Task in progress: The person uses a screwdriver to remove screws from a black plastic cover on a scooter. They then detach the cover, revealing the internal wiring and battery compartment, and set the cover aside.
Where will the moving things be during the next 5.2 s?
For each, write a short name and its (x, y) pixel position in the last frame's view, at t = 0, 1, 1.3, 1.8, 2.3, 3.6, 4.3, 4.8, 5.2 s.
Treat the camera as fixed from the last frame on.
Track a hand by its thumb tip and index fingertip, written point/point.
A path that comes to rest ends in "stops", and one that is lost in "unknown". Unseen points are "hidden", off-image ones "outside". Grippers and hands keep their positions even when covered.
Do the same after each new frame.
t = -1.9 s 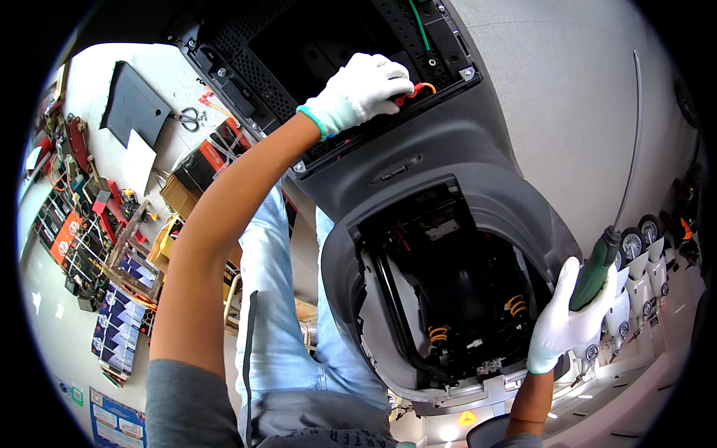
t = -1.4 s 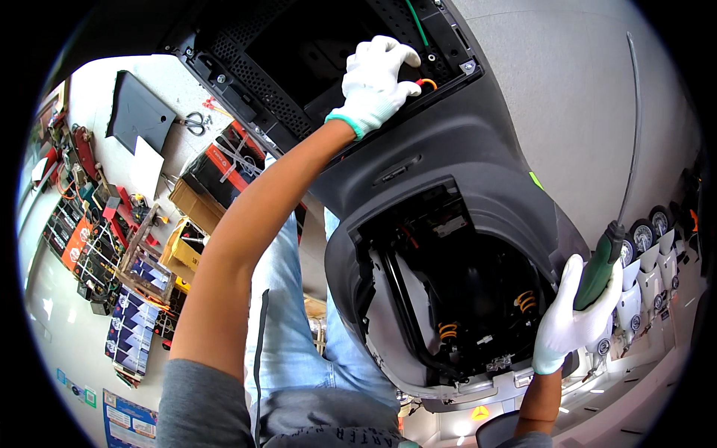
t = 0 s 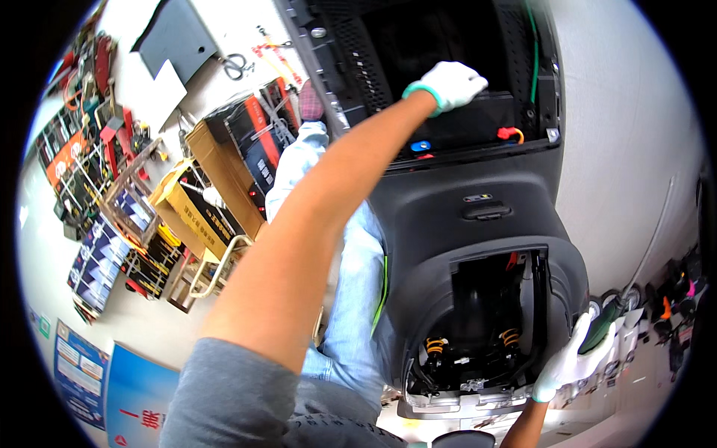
long screwdriver with green handle: (614, 307) (627, 271) (628, 283) (635, 293) (641, 305) hidden hidden hidden hidden
orange battery cable with red and black ends: (280, 57) (280, 57) (280, 57) (280, 57) (291, 56) (328, 69) (328, 69) (325, 109) (280, 180)
left hand: (489, 85)/(477, 85) (286, 126)/(285, 127) (287, 125)/(287, 125) (297, 92)/(294, 92) (304, 74)/(298, 78) (303, 67)/(296, 70) (287, 58)/(281, 59) (328, 90)/(325, 91) (288, 161)/(295, 172)
right hand: (589, 321)/(608, 323) (606, 289)/(621, 288) (608, 297)/(623, 297) (612, 314)/(626, 312) (613, 325)/(629, 321) unknown

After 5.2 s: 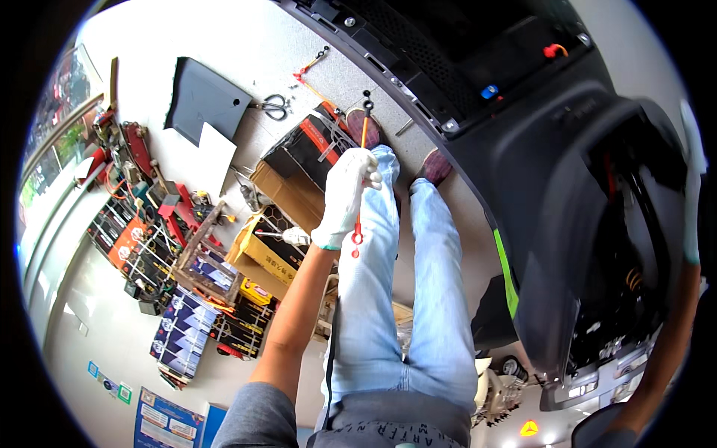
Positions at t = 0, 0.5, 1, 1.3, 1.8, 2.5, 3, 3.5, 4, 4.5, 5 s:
long screwdriver with green handle: hidden (492, 344) (406, 280) (443, 227) (456, 209) (451, 191) (455, 201) (420, 201) (448, 176) (438, 189) (451, 197)
orange battery cable with red and black ends: (361, 177) (420, 353) (379, 328) (326, 257) (304, 233) (321, 224) (315, 224) (308, 224) (316, 230) (327, 205) (329, 198)
left hand: (363, 155)/(373, 165) (436, 328)/(436, 327) (395, 297)/(382, 318) (344, 247)/(365, 213) (330, 216)/(353, 180) (335, 220)/(362, 186) (371, 190)/(380, 192) (367, 182)/(364, 198) (360, 188)/(361, 193) (349, 209)/(346, 211) (372, 210)/(358, 207)

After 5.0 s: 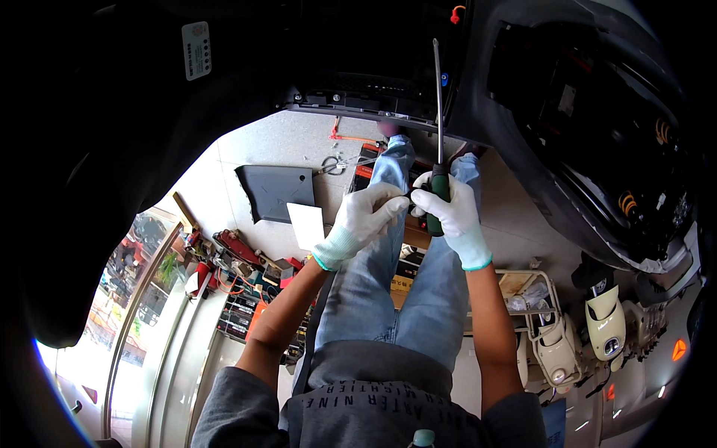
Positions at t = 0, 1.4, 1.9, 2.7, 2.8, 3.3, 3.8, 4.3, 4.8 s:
long screwdriver with green handle: (439, 170) (445, 83) (445, 80) (447, 79) (448, 80) (450, 79) (448, 80) (447, 92) (448, 127)
orange battery cable with red and black ends: (379, 206) (408, 98) (409, 98) (405, 95) (406, 96) (402, 93) (398, 89) (383, 100) (382, 153)
left hand: (404, 201)/(401, 203) (367, 80)/(376, 79) (377, 75)/(384, 75) (383, 63)/(384, 62) (383, 62)/(385, 62) (375, 62)/(379, 64) (367, 63)/(371, 62) (332, 80)/(341, 83) (320, 149)/(333, 150)
right hand: (417, 193)/(417, 191) (441, 100)/(450, 97) (439, 92)/(449, 87) (442, 91)/(451, 86) (442, 91)/(451, 86) (444, 90)/(452, 88) (444, 88)/(450, 88) (437, 101)/(441, 108) (439, 139)/(442, 142)

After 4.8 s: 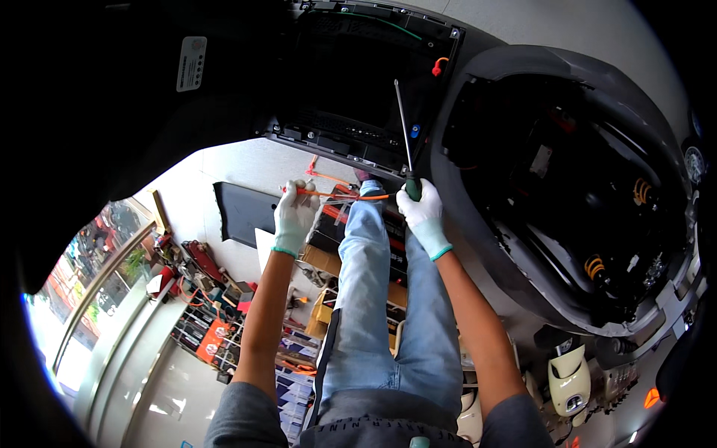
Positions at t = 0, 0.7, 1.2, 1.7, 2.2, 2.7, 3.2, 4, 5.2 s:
long screwdriver with green handle: (412, 179) (415, 203) (416, 222) (422, 221) (412, 220) (408, 214) (409, 202) (402, 211) (431, 267)
orange battery cable with red and black ends: (343, 196) (361, 231) (353, 269) (360, 270) (353, 269) (347, 260) (343, 230) (365, 240) (356, 222)
left hand: (287, 182)/(298, 185) (331, 228)/(326, 219) (400, 250)/(399, 243) (405, 251)/(405, 242) (398, 250)/(398, 238) (389, 246)/(390, 237) (366, 223)/(365, 214) (388, 234)/(387, 235) (374, 194)/(376, 189)
right hand: (401, 190)/(404, 193) (409, 223)/(410, 221) (409, 238)/(411, 233) (415, 239)/(413, 238) (405, 239)/(404, 237) (401, 233)/(400, 232) (401, 222)/(400, 222) (392, 229)/(391, 224) (439, 288)/(433, 266)

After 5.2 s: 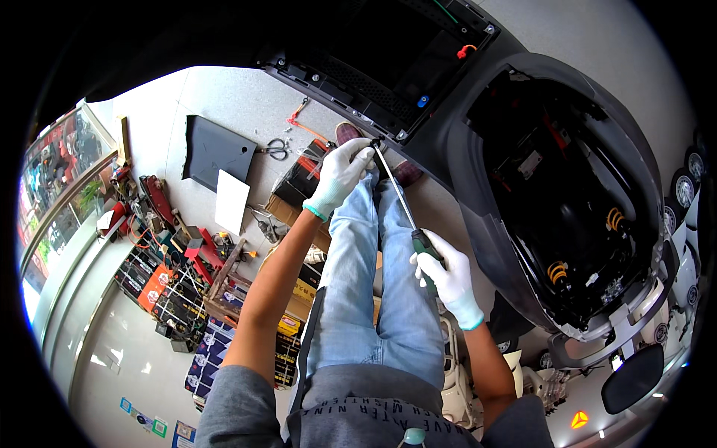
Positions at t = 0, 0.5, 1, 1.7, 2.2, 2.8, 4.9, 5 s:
long screwdriver with green handle: (417, 233) (419, 220) (427, 197) (433, 140) (431, 121) (432, 104) (441, 103) (439, 102)
orange battery cable with red and black ends: (344, 174) (332, 188) (345, 194) (364, 158) (383, 147) (385, 145) (390, 135) (390, 135)
left hand: (370, 150)/(371, 146) (364, 156)/(366, 146) (381, 160)/(381, 156) (406, 118)/(401, 111) (425, 108)/(418, 105) (425, 106)/(419, 104) (385, 142)/(378, 130) (385, 142)/(379, 132)
right hand: (422, 256)/(418, 233) (437, 249)/(440, 226) (442, 234)/(462, 208) (450, 179)/(462, 144) (446, 154)/(442, 119) (460, 125)/(442, 95) (462, 106)/(457, 76) (454, 111)/(446, 82)

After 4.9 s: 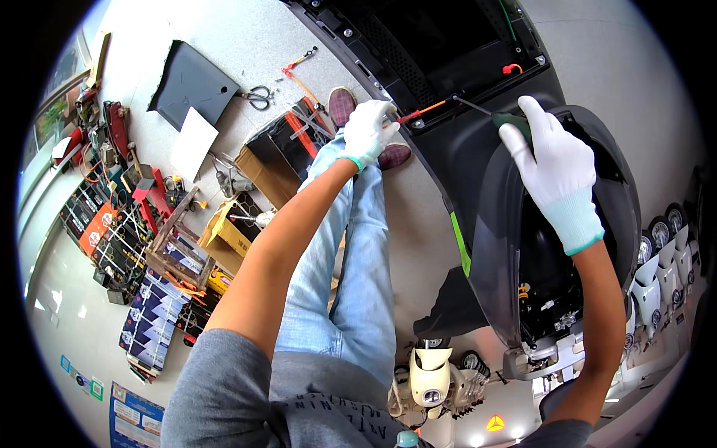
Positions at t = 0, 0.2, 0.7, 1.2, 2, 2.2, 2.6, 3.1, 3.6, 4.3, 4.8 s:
left hand: (395, 123)/(392, 109) (395, 123)/(392, 112) (399, 120)/(398, 110) (488, 124)/(507, 131) (490, 112)/(500, 114) (488, 109)/(498, 115) (479, 96)/(489, 109) (447, 111)/(445, 97) (440, 113)/(447, 102) (471, 114)/(490, 121) (484, 89)/(495, 86)
right hand: (517, 130)/(526, 102) (511, 132)/(516, 103) (507, 140)/(512, 98) (500, 120)/(537, 137) (511, 130)/(517, 121) (501, 133)/(504, 116) (499, 125)/(522, 117) (515, 130)/(524, 107) (517, 130)/(528, 107) (512, 157)/(517, 156) (504, 140)/(508, 136)

